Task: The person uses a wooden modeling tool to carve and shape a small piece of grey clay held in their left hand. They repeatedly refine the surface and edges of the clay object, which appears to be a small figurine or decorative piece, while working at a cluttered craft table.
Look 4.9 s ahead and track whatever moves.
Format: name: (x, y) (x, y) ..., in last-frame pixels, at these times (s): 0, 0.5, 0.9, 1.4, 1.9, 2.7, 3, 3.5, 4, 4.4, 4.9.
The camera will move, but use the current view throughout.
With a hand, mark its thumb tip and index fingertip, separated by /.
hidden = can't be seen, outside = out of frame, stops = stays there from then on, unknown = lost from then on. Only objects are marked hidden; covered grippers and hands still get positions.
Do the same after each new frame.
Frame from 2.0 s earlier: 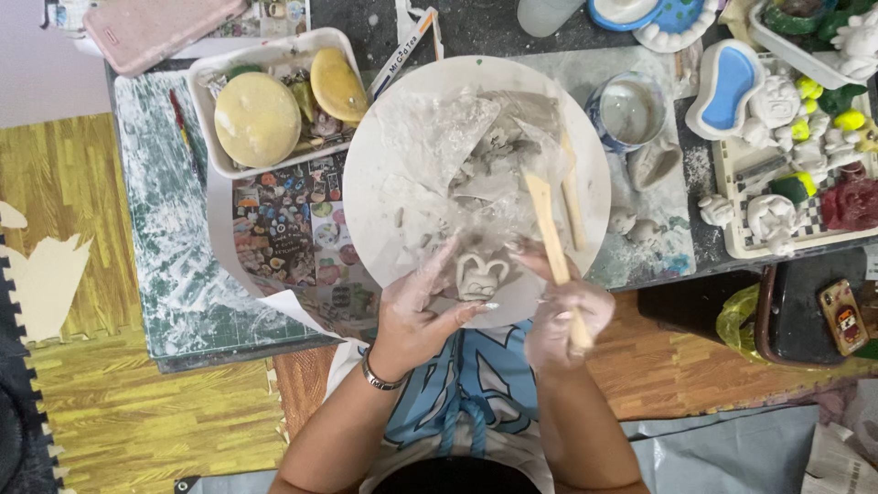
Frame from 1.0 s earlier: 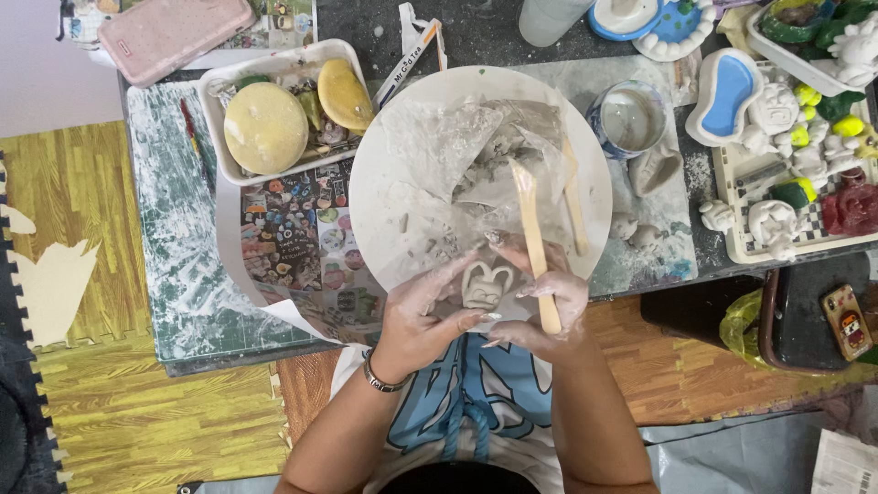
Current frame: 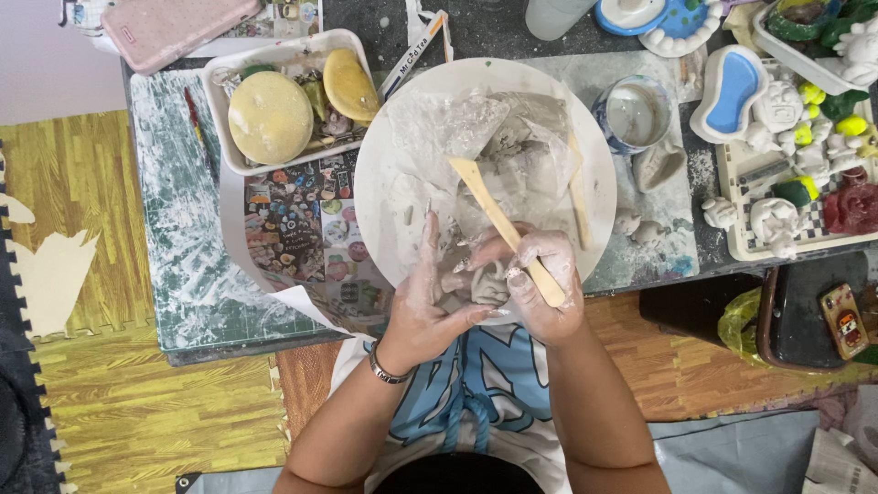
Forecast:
wooden modeling tool: (506, 231) (516, 227) outside (684, 45) (582, 304) (594, 283) (602, 282) (600, 285) (604, 285) (615, 268) (542, 244)
left hand: (487, 309)/(424, 217) (486, 312)/(437, 221) (487, 320)/(476, 263) (479, 306)/(463, 243) (490, 305)/(473, 245) (494, 314)/(477, 252) (492, 315)/(478, 255) (493, 316)/(480, 254) (491, 316)/(479, 255) (492, 318)/(481, 256) (493, 316)/(473, 249)
right hand: (513, 274)/(520, 254) (525, 276)/(526, 255) outside (733, 72)/(715, 57) (659, 324)/(625, 306) (640, 286)/(628, 278) (647, 283)/(634, 275) (649, 289)/(634, 284) (653, 295)/(636, 283) (691, 305)/(627, 286) (501, 290)/(541, 263)

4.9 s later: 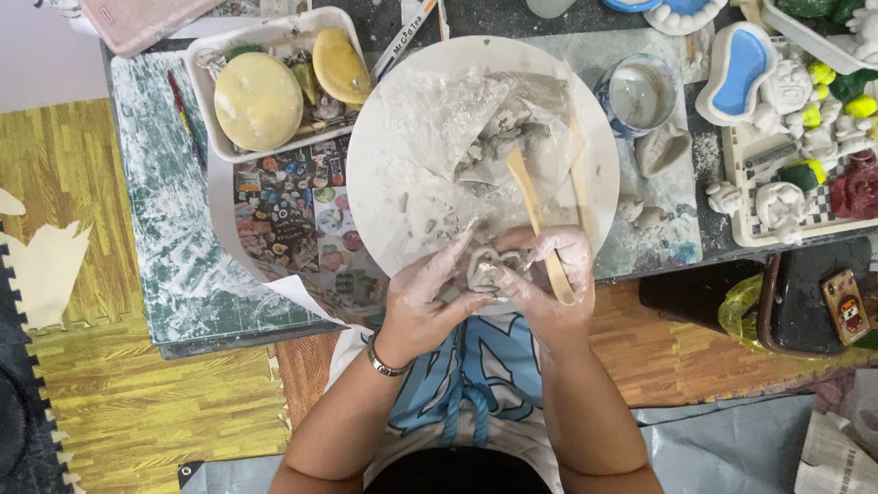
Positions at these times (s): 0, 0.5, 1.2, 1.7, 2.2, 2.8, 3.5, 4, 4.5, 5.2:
wooden modeling tool: (539, 226) (535, 222) (544, 226) (531, 220) (560, 222) (534, 344) (525, 342) (525, 341) (529, 339) (648, 322)
right hand: (496, 274)/(538, 246) (496, 271)/(533, 243) (539, 268)/(547, 249) (534, 260)/(538, 243) (562, 273)/(559, 246) (529, 343)/(535, 342) (514, 353)/(516, 339) (526, 375)/(514, 342) (545, 388)/(526, 341) (588, 389)/(571, 341)

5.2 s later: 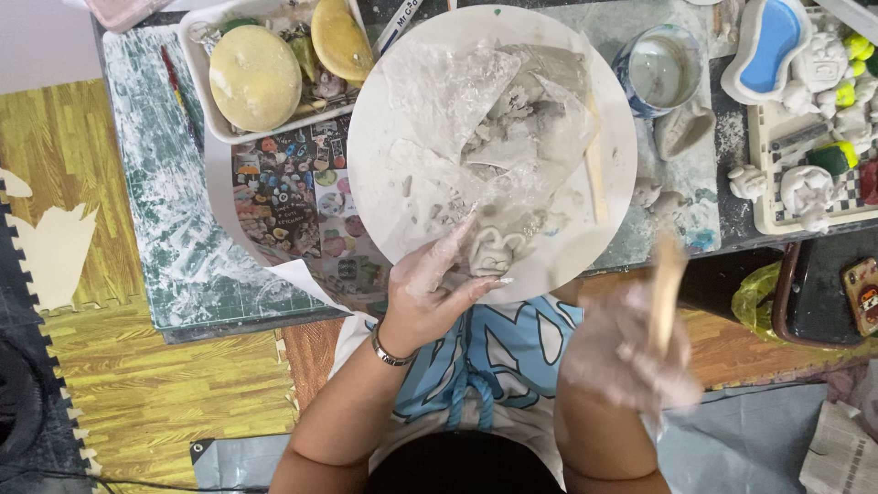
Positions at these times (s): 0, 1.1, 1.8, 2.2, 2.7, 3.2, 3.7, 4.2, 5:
small grey clay figurine: (492, 252) (496, 260) (493, 259) (493, 258) (477, 248) (495, 235) (491, 267) (481, 287) (495, 288)
wooden modeling tool: (664, 316) (555, 196) (551, 206) (558, 231) (540, 266) (549, 264) (572, 297) (596, 305) (598, 303)
left hand: (491, 282)/(469, 214) (493, 290)/(458, 209) (492, 290)/(465, 211) (493, 288)/(476, 226) (484, 276)/(460, 216) (450, 276)/(484, 218) (435, 274)/(482, 242) (442, 305)/(480, 258) (460, 296)/(490, 286)
right hand: (597, 383)/(580, 332) (575, 271)/(551, 235) (585, 268)/(561, 236) (570, 291)/(563, 253) (501, 321)/(526, 286) (490, 308)/(533, 279) (478, 302)/(547, 317) (479, 320)/(562, 324) (488, 325)/(562, 326)

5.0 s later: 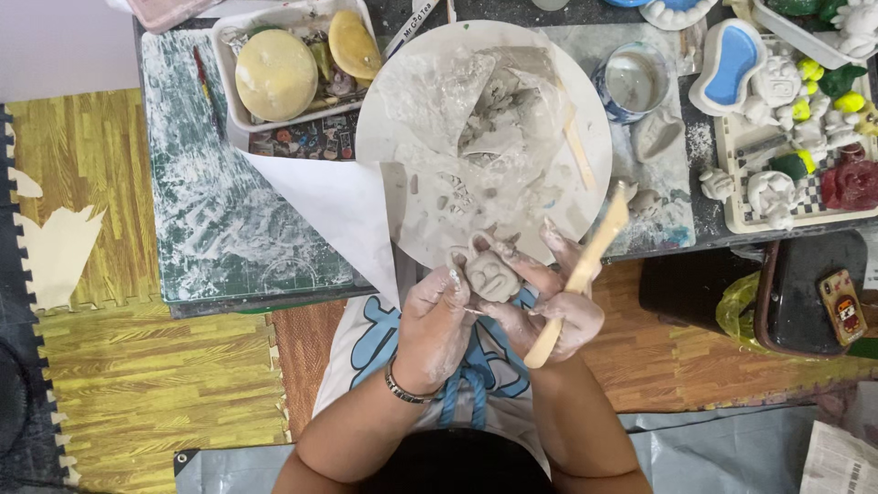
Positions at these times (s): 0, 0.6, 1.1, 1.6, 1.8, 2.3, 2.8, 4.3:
wooden modeling tool: (579, 277) (555, 268) (569, 271) (565, 268) (567, 271) (557, 273) (555, 273) (573, 269)
left hand: (457, 282)/(484, 274) (431, 280)/(476, 255) (441, 279)/(465, 249) (465, 286)/(472, 270) (462, 287)/(472, 265) (466, 283)/(470, 271) (462, 279)/(468, 269) (453, 285)/(463, 280)
right hand: (483, 303)/(548, 299) (468, 303)/(534, 283) (484, 299)/(543, 285) (478, 295)/(542, 287) (479, 299)/(538, 286) (478, 303)/(528, 283) (473, 304)/(523, 271) (483, 306)/(545, 286)

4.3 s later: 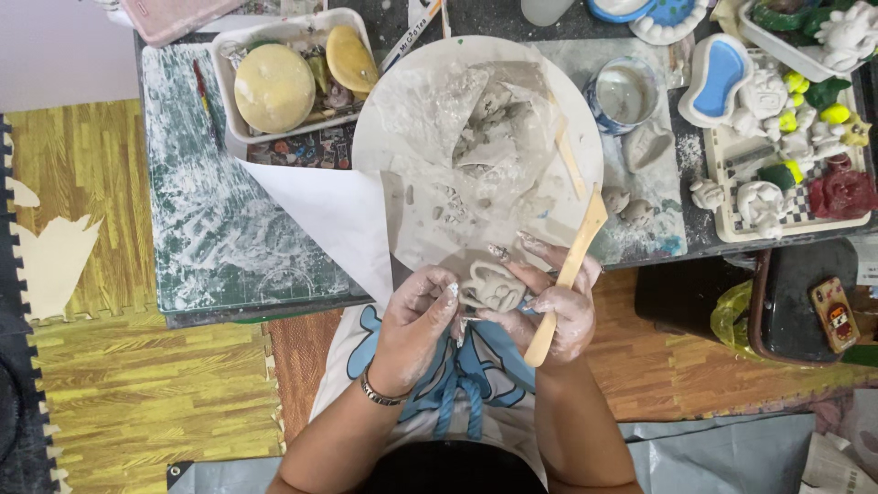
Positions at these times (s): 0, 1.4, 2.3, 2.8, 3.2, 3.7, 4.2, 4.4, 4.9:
small grey clay figurine: (492, 288) (484, 295) (481, 294) (479, 295) (477, 296) (499, 285) (460, 255) (456, 251) (473, 256)
wooden modeling tool: (567, 277) (551, 283) (543, 281) (541, 281) (540, 281) (565, 284) (518, 275) (615, 220) outside
left hand: (450, 293)/(460, 289) (435, 325)/(454, 240) (447, 323)/(458, 244) (440, 319)/(468, 247) (443, 323)/(472, 246) (444, 295)/(473, 256) (436, 270)/(461, 249) (450, 264)/(467, 246) (442, 255)/(478, 247)
right hand: (479, 314)/(540, 294) (479, 323)/(531, 299) (471, 324)/(521, 295) (473, 322)/(515, 293) (468, 321)/(517, 297) (477, 305)/(536, 292) (450, 297)/(496, 278) (634, 238)/(599, 214) outside

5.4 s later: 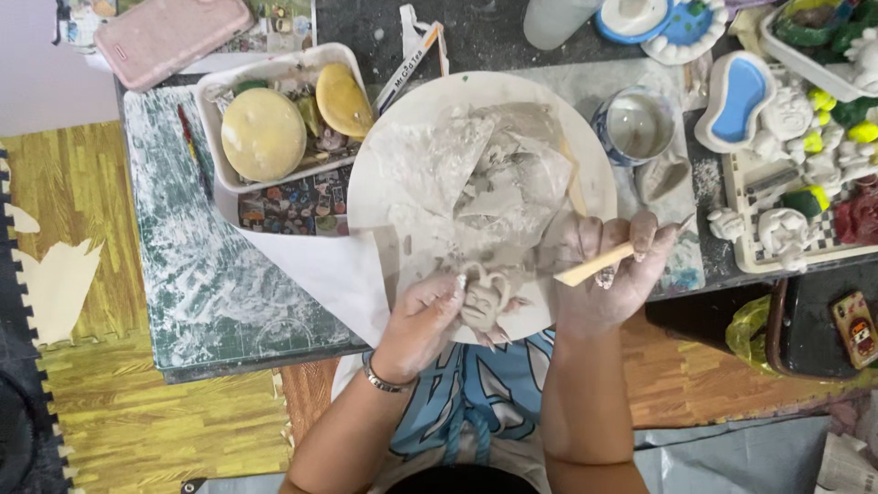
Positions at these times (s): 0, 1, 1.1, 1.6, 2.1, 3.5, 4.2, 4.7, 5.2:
small grey clay figurine: (483, 298) (474, 299) (473, 299) (474, 300) (474, 302) (487, 297) (492, 297) (502, 304) (499, 301)
wooden modeling tool: (615, 255) (576, 261) (578, 258) (580, 259) (578, 262) (575, 292) (575, 284) (565, 268) (577, 271)
left hand: (453, 289)/(487, 289) (444, 289)/(479, 294) (444, 290)/(479, 295) (443, 290)/(479, 296) (445, 291)/(483, 290) (471, 299)/(491, 290) (475, 303)/(497, 293) (485, 307)/(506, 303) (484, 304)/(504, 285)
right hand: (675, 232)/(629, 256) (637, 229)/(593, 266) (641, 224)/(595, 263) (643, 228)/(596, 266) (640, 229)/(594, 266) (518, 307)/(561, 302) (526, 307)/(563, 288) (538, 309)/(553, 283) (557, 305)/(563, 282)

